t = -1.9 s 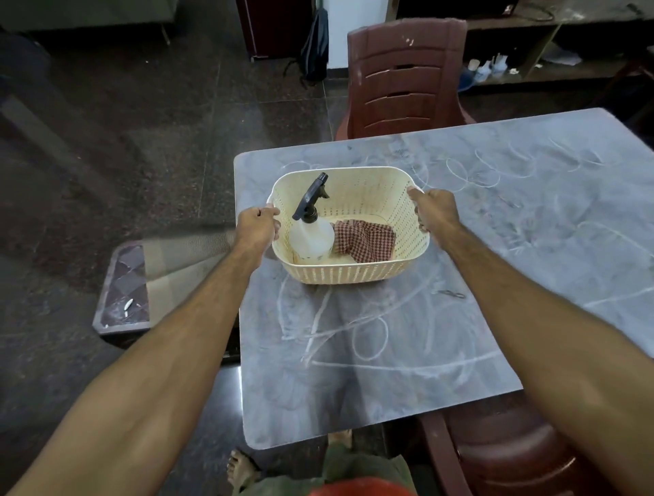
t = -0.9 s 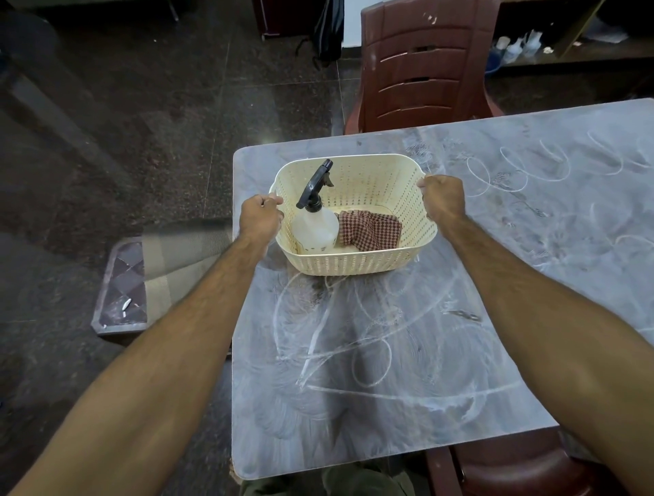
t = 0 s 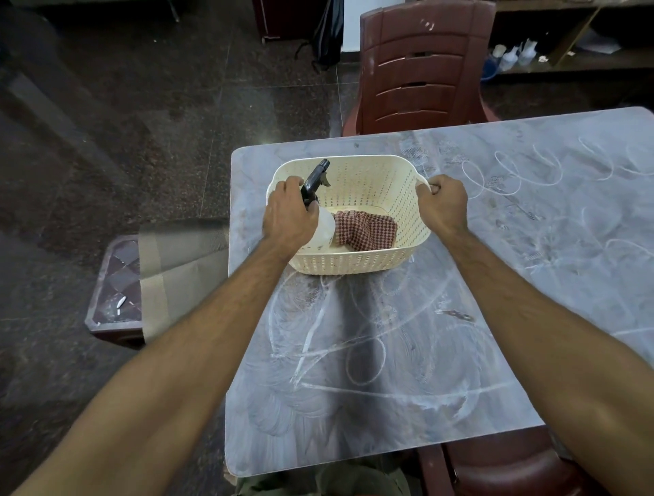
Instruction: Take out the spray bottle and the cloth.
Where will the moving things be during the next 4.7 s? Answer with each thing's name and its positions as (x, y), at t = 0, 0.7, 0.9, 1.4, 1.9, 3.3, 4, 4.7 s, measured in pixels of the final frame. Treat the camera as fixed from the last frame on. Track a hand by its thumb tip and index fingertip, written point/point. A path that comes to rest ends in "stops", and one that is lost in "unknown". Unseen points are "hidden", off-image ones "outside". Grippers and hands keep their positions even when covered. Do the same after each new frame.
white spray bottle with black trigger: (314, 213) (294, 209) (277, 261) (258, 301) (263, 300) stops
red checkered cloth: (365, 230) (365, 230) (365, 230) (365, 230) (365, 230) (346, 168) (360, 228) (396, 281)
left hand: (313, 200)/(301, 185) (290, 179)/(278, 182) (275, 228)/(265, 228) (260, 287)/(253, 286) (264, 287)/(255, 290) (270, 214)/(266, 203) (331, 257)/(330, 254) (279, 346)/(282, 337)
right hand: (423, 184)/(424, 194) (410, 190)/(413, 176) (399, 198)/(400, 185) (378, 233)/(380, 222) (367, 216)/(372, 208) (343, 168)/(348, 159) (347, 242)/(338, 246) (371, 319)/(362, 313)

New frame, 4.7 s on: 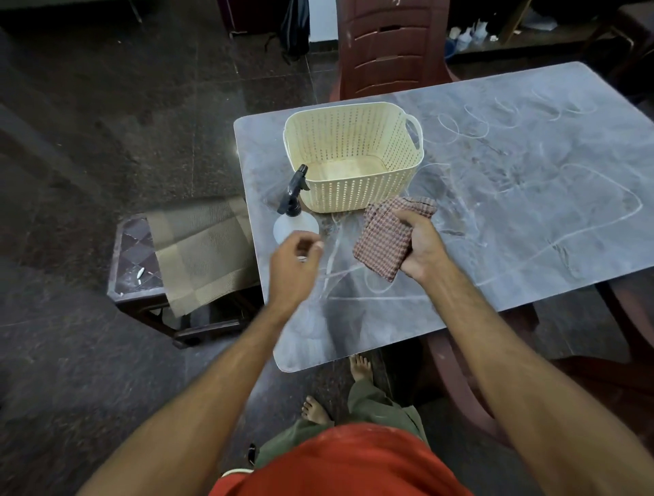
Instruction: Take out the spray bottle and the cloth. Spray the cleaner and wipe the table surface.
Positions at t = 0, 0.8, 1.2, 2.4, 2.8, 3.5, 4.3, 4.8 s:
white spray bottle with black trigger: (294, 213) (301, 236) (302, 234) (302, 370) (355, 339) (338, 413) (289, 446) (267, 390)
red checkered cloth: (389, 235) (398, 242) (402, 251) (420, 259) (450, 255) (438, 255) (382, 290) (361, 293)
left hand: (317, 244)/(318, 237) (312, 231)/(295, 225) (307, 224)/(296, 202) (310, 314)/(310, 322) (370, 290)/(364, 300) (353, 358)/(344, 369) (292, 373)/(285, 381) (268, 329)/(266, 327)
right hand: (388, 215)/(379, 215) (400, 217)/(390, 219) (406, 225)/(394, 227) (420, 232)/(410, 238) (453, 230)/(441, 234) (438, 232)/(430, 237) (361, 318)/(354, 296) (332, 302)/(330, 274)

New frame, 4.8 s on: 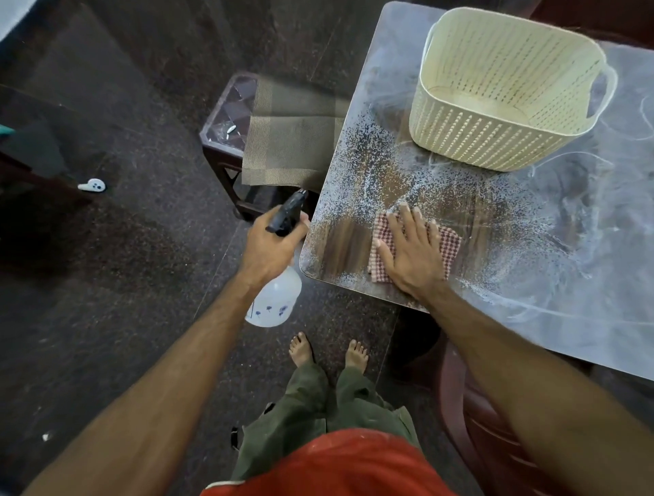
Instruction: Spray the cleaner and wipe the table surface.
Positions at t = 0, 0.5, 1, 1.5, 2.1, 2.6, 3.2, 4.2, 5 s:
white spray bottle with black trigger: (278, 271) (271, 234) (269, 202) (265, 187) (258, 198) (260, 213) (283, 219) (345, 200) (379, 204)
red checkered cloth: (413, 248) (409, 238) (363, 247) (348, 208) (336, 210) (343, 223) (370, 238) (449, 206) (515, 234)
left hand: (306, 222)/(306, 220) (298, 184)/(296, 188) (296, 155)/(295, 158) (291, 142)/(293, 142) (282, 152)/(284, 155) (286, 168)/(288, 170) (313, 171)/(313, 177) (378, 156)/(381, 156) (414, 162)/(411, 165)
right hand: (380, 239)/(393, 212) (383, 228)/(396, 204) (334, 239)/(344, 213) (319, 201)/(330, 177) (305, 200)/(317, 176) (310, 214)/(328, 189) (335, 228)/(354, 202) (423, 190)/(439, 173) (489, 222)/(504, 202)

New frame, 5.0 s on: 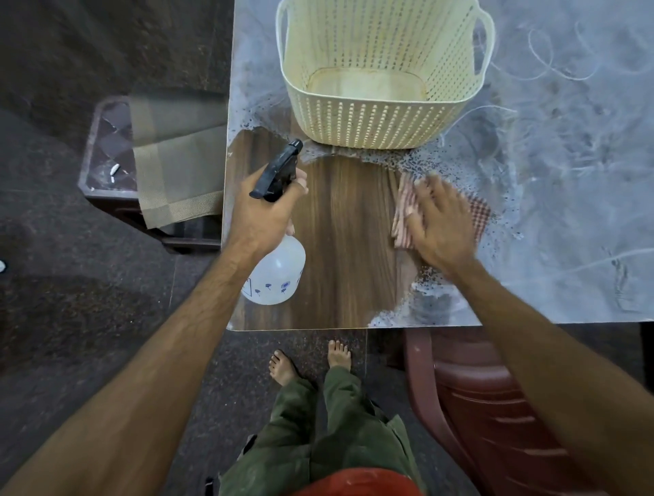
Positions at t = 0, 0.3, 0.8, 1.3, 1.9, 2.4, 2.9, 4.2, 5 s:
white spray bottle with black trigger: (276, 238) (298, 243) (325, 256) (348, 263) (371, 235) (370, 221) (381, 211) (432, 253) (463, 261)
red checkered cloth: (439, 215) (404, 231) (396, 280) (469, 259) (469, 214) (477, 179) (502, 185) (527, 242) (496, 292)
left hand: (298, 180)/(299, 182) (325, 186)/(326, 186) (359, 198)/(361, 198) (386, 207)/(386, 207) (410, 180)/(409, 180) (405, 164)/(407, 165) (420, 155)/(420, 157) (485, 204)/(482, 209) (523, 216)/(516, 219)
right hand: (410, 210)/(421, 182) (372, 226)/(387, 194) (355, 278)/(374, 241) (430, 249)/(453, 220) (434, 202)/(455, 176) (445, 166)/(473, 146) (469, 176)/(495, 154) (493, 226)/(525, 204) (461, 281)/(486, 249)

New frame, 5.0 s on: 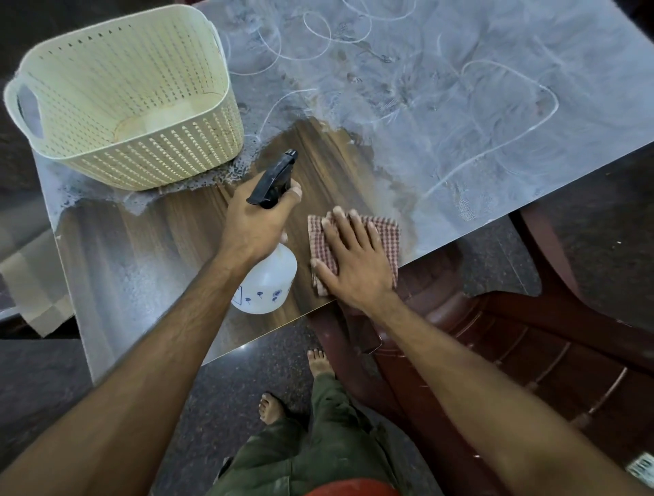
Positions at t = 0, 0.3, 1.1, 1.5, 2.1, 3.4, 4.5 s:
white spray bottle with black trigger: (268, 248) (271, 245) (325, 212) (350, 210) (311, 195) (294, 131) (322, 134)
red checkered cloth: (354, 254) (420, 211) (418, 210) (418, 210) (403, 196) (371, 168) (391, 157)
left hand: (296, 187)/(297, 191) (304, 187)/(301, 194) (381, 157)/(364, 166) (412, 162)/(394, 171) (360, 134)/(345, 140) (335, 72)/(331, 87) (365, 79)/(360, 92)
right hand: (317, 259)/(331, 219) (383, 206)/(407, 180) (383, 201)/(407, 176) (384, 203)/(408, 177) (368, 187)/(391, 162) (338, 160)/(356, 136) (358, 144)/(383, 121)

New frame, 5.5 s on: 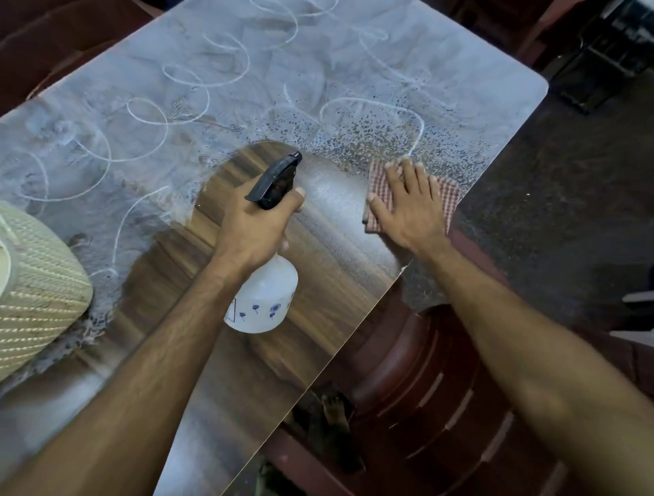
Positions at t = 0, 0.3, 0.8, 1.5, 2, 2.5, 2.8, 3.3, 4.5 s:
white spray bottle with black trigger: (266, 260) (272, 248) (254, 220) (214, 177) (195, 172) (197, 173) (230, 189) (299, 191) (274, 175)
red checkered cloth: (411, 198) (362, 234) (364, 167) (304, 140) (343, 107) (282, 176) (402, 142) (412, 203) (394, 105)
left hand: (297, 184)/(295, 191) (304, 175)/(299, 185) (287, 148)/(283, 159) (242, 109)/(241, 120) (218, 105)/(219, 107) (223, 101)/(224, 111) (260, 121)/(259, 128) (337, 124)/(333, 134) (307, 113)/(303, 120)
right hand: (372, 195)/(392, 167) (323, 237)/(336, 200) (325, 161)/(345, 136) (268, 133)/(293, 105) (309, 98)/(342, 79) (252, 176)/(267, 146) (370, 135)/(396, 113) (384, 203)/(398, 170) (363, 96)/(387, 75)

